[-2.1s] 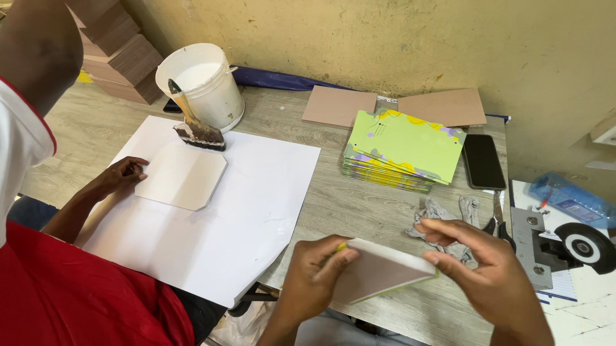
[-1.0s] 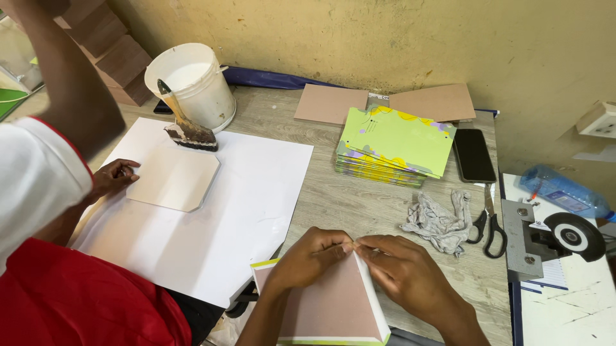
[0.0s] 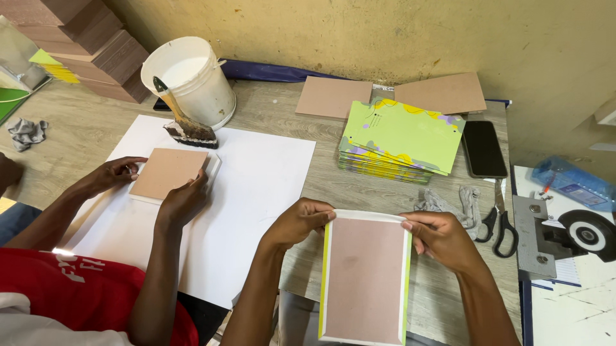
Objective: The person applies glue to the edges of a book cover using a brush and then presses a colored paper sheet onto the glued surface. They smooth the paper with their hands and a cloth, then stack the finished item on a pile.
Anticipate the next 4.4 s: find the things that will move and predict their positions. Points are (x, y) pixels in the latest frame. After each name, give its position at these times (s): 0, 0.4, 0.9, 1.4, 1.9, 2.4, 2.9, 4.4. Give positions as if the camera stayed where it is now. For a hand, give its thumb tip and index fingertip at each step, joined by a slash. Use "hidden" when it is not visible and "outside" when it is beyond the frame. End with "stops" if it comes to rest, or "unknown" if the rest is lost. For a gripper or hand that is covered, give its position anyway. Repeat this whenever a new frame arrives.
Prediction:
board cover wrapped in green paper: (366, 277) (366, 257) (369, 262) (342, 272) (340, 275) (340, 279) (344, 265) (402, 328)
crumpled grey cloth: (450, 207) (450, 207) (450, 207) (450, 207) (377, 205) (357, 190) (435, 222) (441, 222)
left hand: (331, 215)/(340, 219) (348, 214)/(346, 205) (368, 218)/(367, 202) (348, 246)/(367, 227) (350, 245)/(353, 240) (344, 251)/(352, 244) (310, 264)/(318, 248) (349, 288)/(352, 290)
right hand: (407, 224)/(398, 215) (393, 205)/(385, 201) (372, 223)/(378, 206) (404, 253)/(404, 235) (379, 238)/(378, 245) (355, 222)/(354, 227) (430, 234)/(433, 256) (360, 287)/(357, 291)

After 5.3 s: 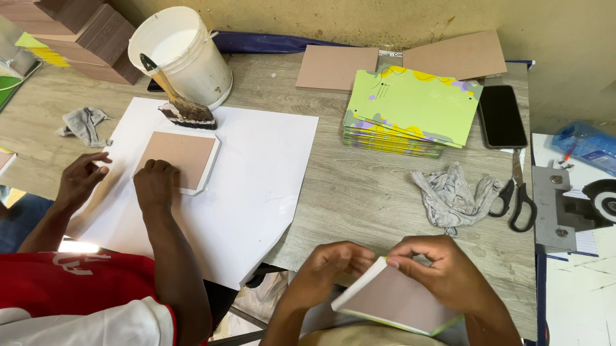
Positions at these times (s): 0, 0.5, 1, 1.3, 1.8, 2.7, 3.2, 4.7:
board cover wrapped in green paper: (399, 298) (361, 288) (369, 298) (361, 305) (352, 298) (373, 292) (371, 247) (369, 254)
crumpled grey cloth: (454, 197) (454, 197) (454, 197) (454, 197) (454, 197) (454, 197) (454, 197) (410, 195)
left hand: (347, 252)/(372, 257) (338, 251)/(312, 272) (381, 272)/(371, 274) (381, 268)/(377, 275) (362, 240)/(358, 262) (344, 237)/(324, 242) (355, 214)/(368, 194) (369, 225)/(377, 223)
right hand: (389, 259)/(388, 268) (414, 242)/(403, 237) (380, 266)/(383, 271) (391, 269)/(391, 271) (375, 264)/(361, 252) (409, 249)/(401, 245) (406, 226)/(407, 211) (412, 225)/(410, 229)

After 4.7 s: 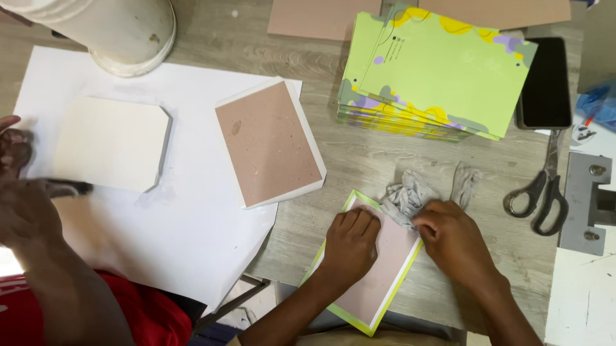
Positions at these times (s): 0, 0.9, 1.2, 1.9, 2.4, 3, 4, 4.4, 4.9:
board cover wrapped in green paper: (367, 263) (369, 271) (371, 268) (376, 262) (398, 253) (424, 86) stops
board cover with white paper flaps: (269, 144) (269, 144) (269, 144) (269, 144) (269, 144) (269, 144) (278, 158) (356, 227) (392, 246)
crumpled grey cloth: (420, 196) (372, 170) (457, 221) (527, 218) stops
left hand: (367, 228)/(377, 225) (361, 231)/(373, 233) (353, 242)/(366, 236) (349, 229)/(356, 211) (300, 231)/(300, 216) (230, 198)/(227, 186) (263, 232)/(247, 200) (305, 264)/(310, 252) (352, 234)/(355, 217)
right hand: (418, 227)/(415, 232) (361, 194)/(366, 197) (446, 243)/(444, 242) (457, 268)/(453, 250) (463, 239)/(446, 265) (458, 210)/(442, 201) (453, 224)/(442, 211) (421, 270)/(413, 235) (439, 246)/(449, 206)

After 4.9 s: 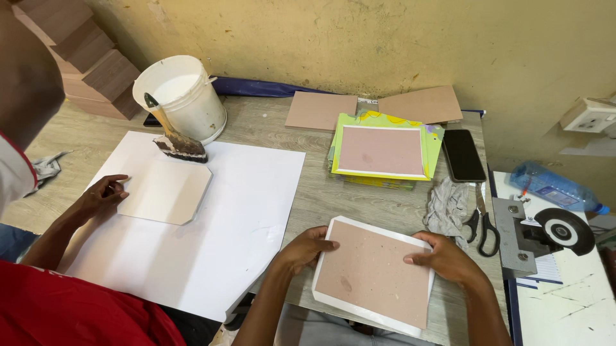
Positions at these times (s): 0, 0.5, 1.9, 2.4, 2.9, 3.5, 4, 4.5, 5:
board cover with white paper flaps: (374, 274) (352, 279) (358, 261) (354, 259) (354, 269) stops
crumpled grey cloth: (447, 210) (447, 210) (447, 210) (447, 210) (421, 196) (409, 197) (409, 201) (365, 191) (397, 212)
left hand: (339, 244)/(342, 237) (316, 237)/(313, 225) (339, 230)/(340, 218) (368, 244)/(373, 216) (369, 252)/(374, 241) (366, 246)/(362, 227) (365, 243)/(347, 218) (352, 237)/(345, 232) (349, 240)/(343, 238)
right hand: (404, 258)/(412, 235) (383, 258)/(381, 248) (386, 236)/(387, 226) (389, 257)/(397, 236) (385, 229)/(376, 225) (397, 241)/(392, 243) (397, 238)/(390, 246) (332, 212)/(324, 217) (434, 255)/(426, 263)

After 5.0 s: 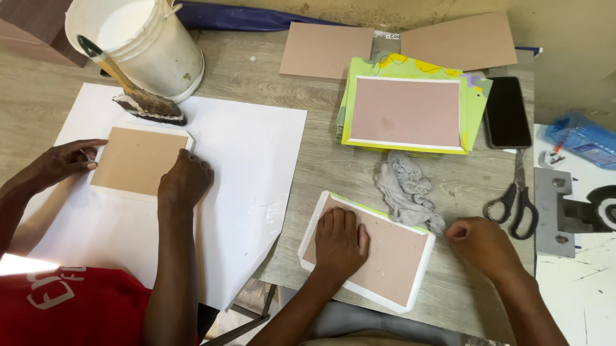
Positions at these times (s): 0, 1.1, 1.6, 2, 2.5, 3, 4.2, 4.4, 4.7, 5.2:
board cover with white paper flaps: (367, 251) (356, 260) (356, 259) (354, 262) (353, 271) (330, 252) (365, 240) (362, 240) (366, 248) (365, 247)
crumpled grey cloth: (408, 191) (408, 191) (408, 191) (408, 191) (408, 191) (408, 191) (408, 191) (408, 191) (420, 182) (396, 184)
left hand: (359, 224)/(352, 223) (337, 301)/(347, 297) (344, 292)/(349, 285) (349, 290)/(350, 289) (343, 303)/(341, 299) (306, 280)/(305, 257) (324, 203)/(335, 193) (359, 226)/(368, 195) (387, 241)/(401, 215) (387, 236)/(392, 221)
right hand: (458, 239)/(447, 247) (382, 221)/(376, 212) (381, 226)/(374, 220) (458, 122)/(452, 141) (494, 128)/(450, 156) (402, 203)/(400, 215) (394, 226)/(407, 210) (390, 230)/(405, 212) (433, 209)/(431, 191) (404, 222)/(398, 227)

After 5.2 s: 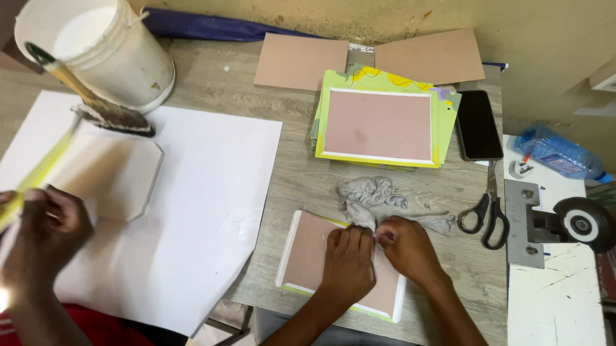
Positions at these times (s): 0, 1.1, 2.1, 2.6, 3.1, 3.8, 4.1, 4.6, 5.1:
board cover with white paper flaps: (343, 265) (341, 271) (341, 263) (344, 274) (343, 267) (342, 271) (344, 268) (344, 269) (352, 295)
crumpled grey cloth: (373, 200) (365, 207) (286, 182) (302, 195) (352, 211) (410, 194) stops
left hand: (364, 253)/(370, 237) (347, 254)/(332, 241) (332, 234)/(321, 230) (319, 241)/(324, 239) (320, 245)/(325, 241) (317, 244)/(322, 244) (318, 242)/(322, 241) (312, 239)/(293, 213) (312, 245)/(304, 246)
right hand: (382, 238)/(377, 242) (380, 236)/(375, 241) (307, 205)/(302, 212) (322, 222)/(320, 227) (392, 245)/(390, 245) (399, 197)/(388, 188) (378, 216)/(367, 216) (325, 220)/(332, 228) (329, 248)/(327, 251)

